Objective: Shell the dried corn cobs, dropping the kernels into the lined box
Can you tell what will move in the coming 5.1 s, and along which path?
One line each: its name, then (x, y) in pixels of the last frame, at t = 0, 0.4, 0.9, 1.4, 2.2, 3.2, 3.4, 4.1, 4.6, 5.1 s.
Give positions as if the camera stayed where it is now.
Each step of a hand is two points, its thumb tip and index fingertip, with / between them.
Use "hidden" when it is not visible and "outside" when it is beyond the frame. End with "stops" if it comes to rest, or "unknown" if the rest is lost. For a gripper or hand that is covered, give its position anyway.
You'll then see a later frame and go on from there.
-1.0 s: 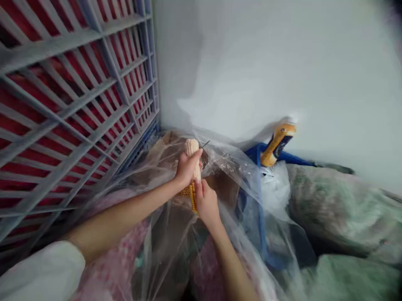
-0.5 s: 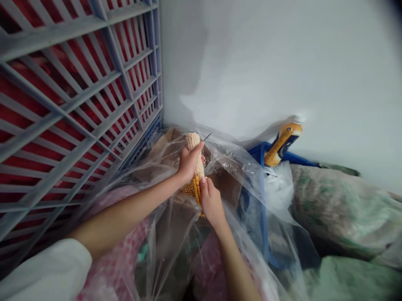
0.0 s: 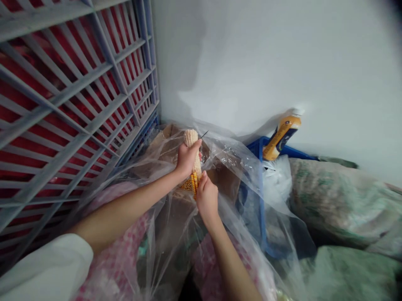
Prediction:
dried corn cob: (195, 164) (194, 162) (196, 164) (192, 159) (191, 157) (194, 162) (193, 165) (192, 158) stops
green-handled screwdriver: (202, 137) (197, 132) (201, 134) (195, 128) (190, 127) (198, 138) (196, 139) (192, 132) (189, 129) (189, 127)
left hand: (202, 140)/(197, 147) (196, 134)/(193, 142) (198, 135)/(195, 142) (194, 130)/(191, 137) (189, 128)/(186, 136) (199, 142)/(195, 149) (199, 143)/(194, 149) (194, 134)/(190, 142) (189, 130)/(187, 138) (188, 129)/(186, 138)

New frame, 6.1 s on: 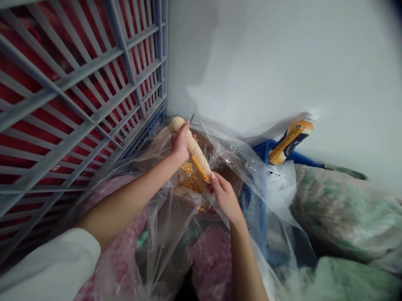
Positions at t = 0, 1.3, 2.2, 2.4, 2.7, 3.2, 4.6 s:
green-handled screwdriver: (190, 121) (193, 118) (191, 127) (189, 121) (198, 128) (195, 127) (186, 125)
left hand: (191, 120)/(187, 129) (191, 120)/(188, 129) (195, 129)/(189, 135) (194, 126)/(187, 130) (202, 132)/(194, 138) (201, 131)/(194, 138) (189, 124)/(186, 132)
right hand: (210, 174)/(203, 178) (211, 174)/(203, 177) (207, 171)/(199, 178) (209, 170)/(205, 167) (193, 171)/(199, 176) (206, 169)/(202, 169) (204, 180)/(209, 171)

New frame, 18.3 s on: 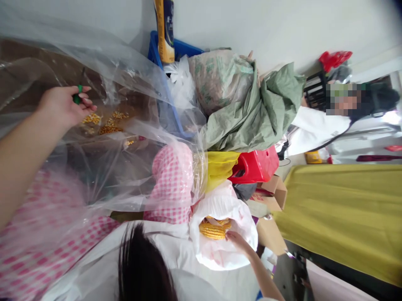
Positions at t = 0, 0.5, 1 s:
right hand: (226, 234)/(230, 239) (225, 229)/(228, 235) (240, 229)/(239, 229)

